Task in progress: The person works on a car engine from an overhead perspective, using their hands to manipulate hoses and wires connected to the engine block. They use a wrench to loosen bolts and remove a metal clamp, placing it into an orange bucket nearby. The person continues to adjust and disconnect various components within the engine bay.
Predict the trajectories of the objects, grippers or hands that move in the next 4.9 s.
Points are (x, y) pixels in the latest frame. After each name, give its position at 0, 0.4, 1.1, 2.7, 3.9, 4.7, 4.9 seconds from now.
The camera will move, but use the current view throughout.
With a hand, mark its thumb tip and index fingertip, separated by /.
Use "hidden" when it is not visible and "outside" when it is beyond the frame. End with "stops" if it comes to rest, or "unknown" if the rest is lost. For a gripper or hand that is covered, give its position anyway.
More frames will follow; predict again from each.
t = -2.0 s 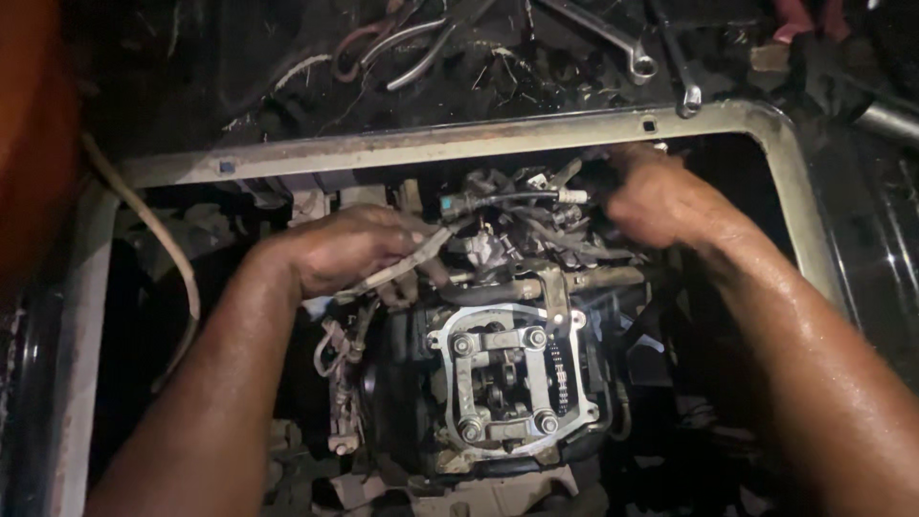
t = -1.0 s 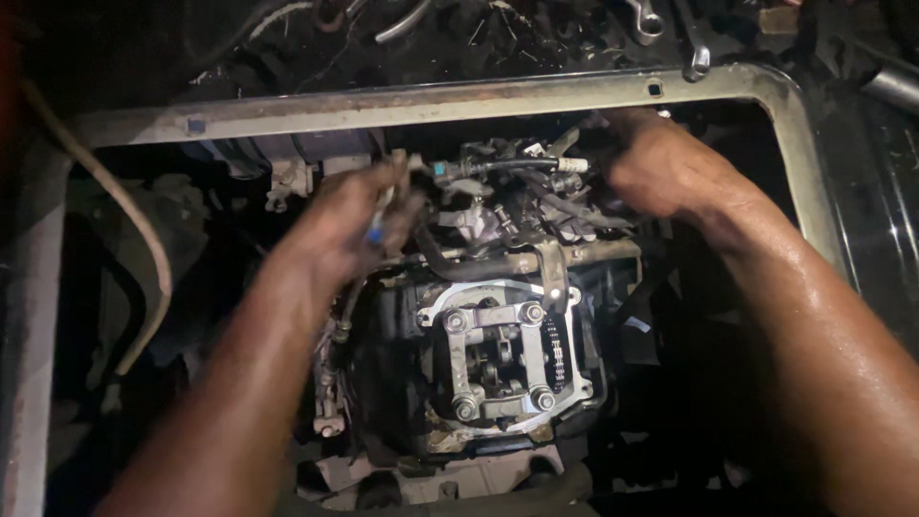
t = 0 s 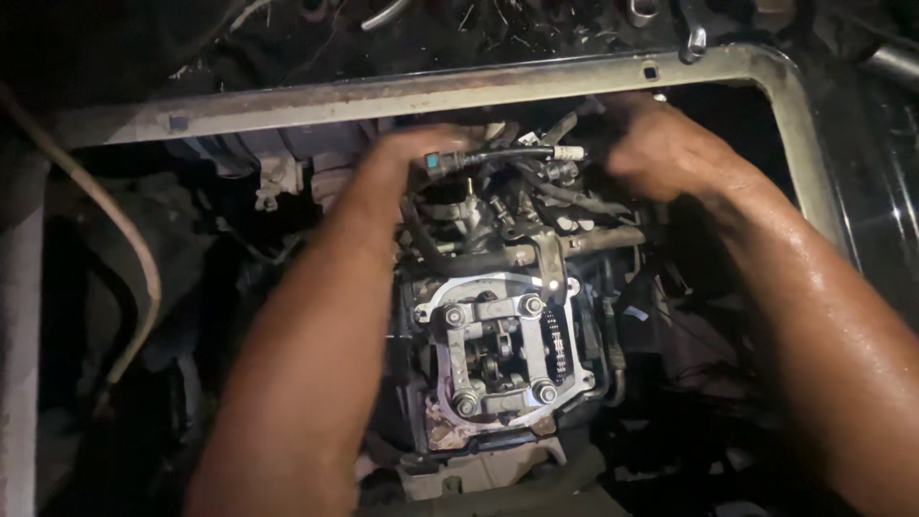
left hand: (463, 165)/(480, 144) (455, 191)/(468, 170) (459, 189)/(469, 173) (460, 186)/(471, 175) (457, 187)/(466, 180) stops
right hand: (616, 158)/(602, 111) (617, 159)/(607, 109) (603, 187)/(607, 179) (612, 146)/(612, 165) (636, 244)/(640, 259) (580, 243)/(604, 208) (566, 252)/(590, 214)

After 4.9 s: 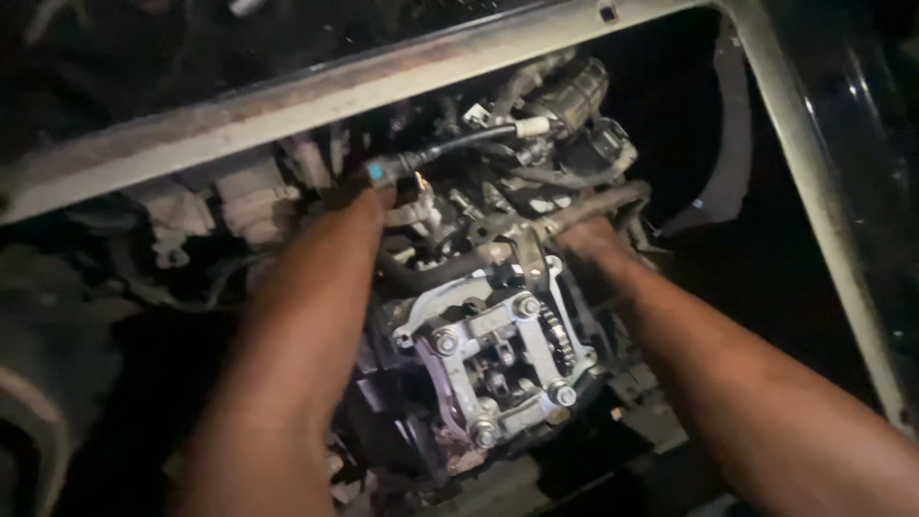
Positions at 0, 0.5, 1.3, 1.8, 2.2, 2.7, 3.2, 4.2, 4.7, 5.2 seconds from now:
sleeved wire with blue connector: hidden hidden (359, 269) (358, 219) (357, 210) (347, 206) (349, 198) (336, 213) (363, 195) (305, 161)
left hand: (410, 183)/(419, 174) (399, 173)/(409, 166) (336, 304)/(341, 301) (385, 252)/(394, 245) (377, 245)/(383, 243) (365, 251)/(363, 251) (363, 246)/(364, 245) (356, 241)/(350, 229) (345, 239)/(351, 219) (310, 204)/(316, 186)
right hand: (546, 227)/(564, 179) (580, 210)/(579, 195) (587, 221)/(590, 221) (584, 220)/(590, 225) (589, 211)/(594, 214) (591, 214)/(597, 216) (592, 210)/(598, 209) (577, 217)/(583, 213) (561, 216)/(568, 208) (652, 269)/(660, 255)

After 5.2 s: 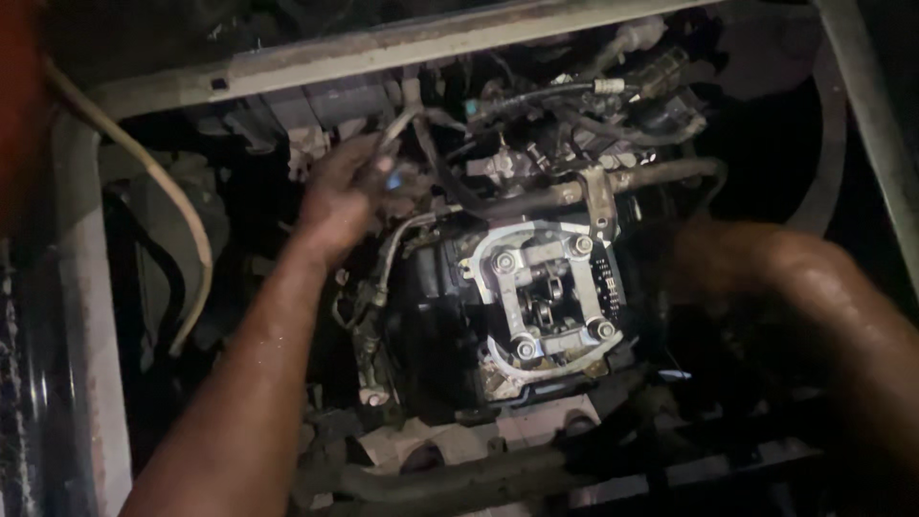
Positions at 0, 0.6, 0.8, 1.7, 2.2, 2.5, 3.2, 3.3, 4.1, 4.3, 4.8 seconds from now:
left hand: (394, 162)/(399, 151) (438, 177)/(441, 167) (411, 198)/(420, 179) (464, 199)/(461, 190) (485, 193)/(482, 186) (483, 192)/(482, 185) (481, 189)/(481, 183) (481, 190)/(480, 184) (484, 183)/(482, 175) (488, 188)/(485, 181) (497, 200)/(494, 194)
right hand: (672, 267)/(681, 256) (654, 279)/(665, 262) (651, 276)/(662, 257) (637, 288)/(652, 264) (622, 296)/(637, 270) (614, 293)/(629, 265) (601, 296)/(627, 246) (596, 307)/(617, 252) (604, 289)/(618, 266) stops

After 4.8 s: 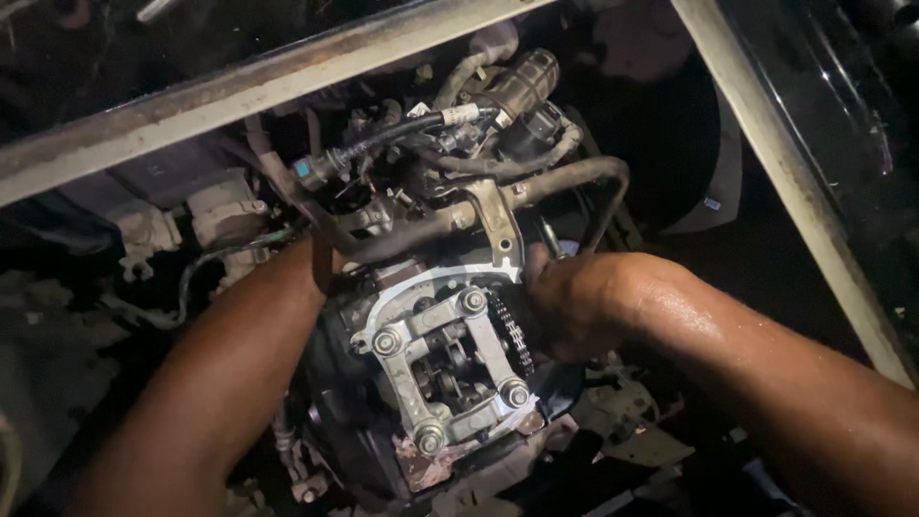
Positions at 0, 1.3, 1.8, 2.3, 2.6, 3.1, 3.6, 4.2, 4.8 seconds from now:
left hand: (415, 222)/(412, 215) (352, 193)/(349, 188) (365, 192)/(363, 186) (360, 225)/(360, 220) (357, 225)/(357, 221) (356, 225)/(357, 222) (350, 214)/(352, 210) (332, 202)/(335, 215) (322, 188)/(332, 189)
right hand: (541, 334)/(552, 300) (551, 330)/(562, 307) (544, 332)/(554, 280) (560, 329)/(568, 319) (564, 330)/(574, 322) (565, 327)/(583, 318) (573, 330)/(576, 307) (585, 298)/(588, 283) (605, 249)/(602, 250)

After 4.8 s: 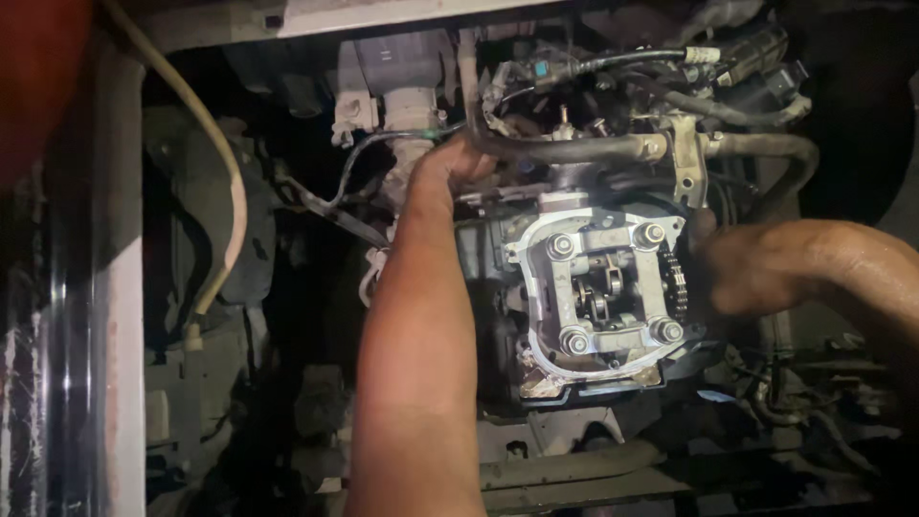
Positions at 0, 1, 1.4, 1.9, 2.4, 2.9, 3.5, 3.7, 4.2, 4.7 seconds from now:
left hand: (508, 131)/(511, 137) (512, 177)/(514, 174) (555, 134)/(557, 134) (544, 174)/(546, 174) (545, 172)/(545, 173) (570, 126)/(568, 129) (580, 166)/(577, 172) (591, 156)/(596, 174) (555, 177)/(539, 178) (548, 181)/(531, 182)
right hand: (735, 277)/(730, 278) (700, 310)/(712, 280) (705, 311)/(726, 308) (710, 307)/(729, 310) (700, 310)/(718, 310) (701, 311)/(715, 313) (702, 310)/(716, 312) (700, 306)/(711, 302) (712, 308)/(718, 289) (712, 297)/(707, 245)

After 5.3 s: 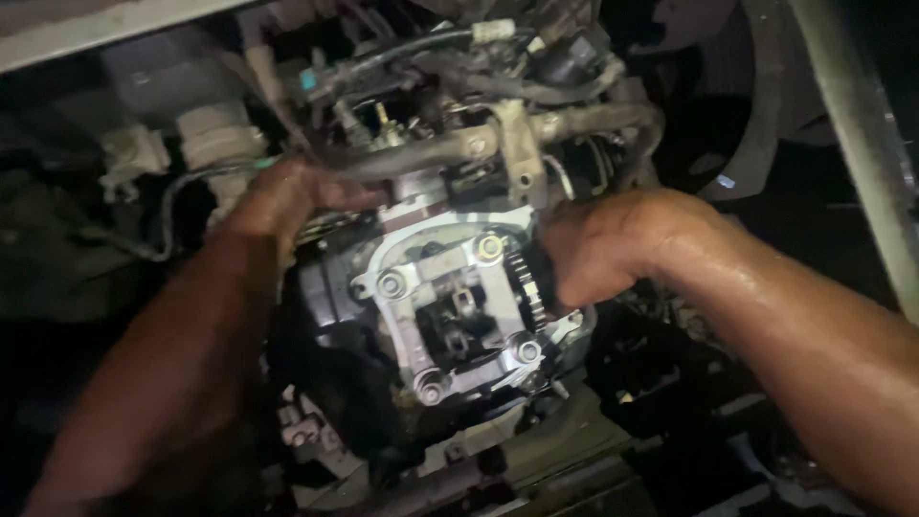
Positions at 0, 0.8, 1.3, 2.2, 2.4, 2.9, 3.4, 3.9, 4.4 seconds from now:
left hand: (394, 182)/(379, 188) (352, 246)/(357, 210) (355, 264)/(347, 241) (327, 296)/(325, 264) (329, 285)/(340, 253) unknown
right hand: (570, 301)/(581, 285) (584, 321)/(601, 301) (576, 344)/(581, 293) (523, 233)/(543, 199) (544, 222)/(554, 221) (555, 234)/(570, 215) (563, 201)/(577, 176) (573, 208)/(581, 162) (551, 200)/(565, 169)

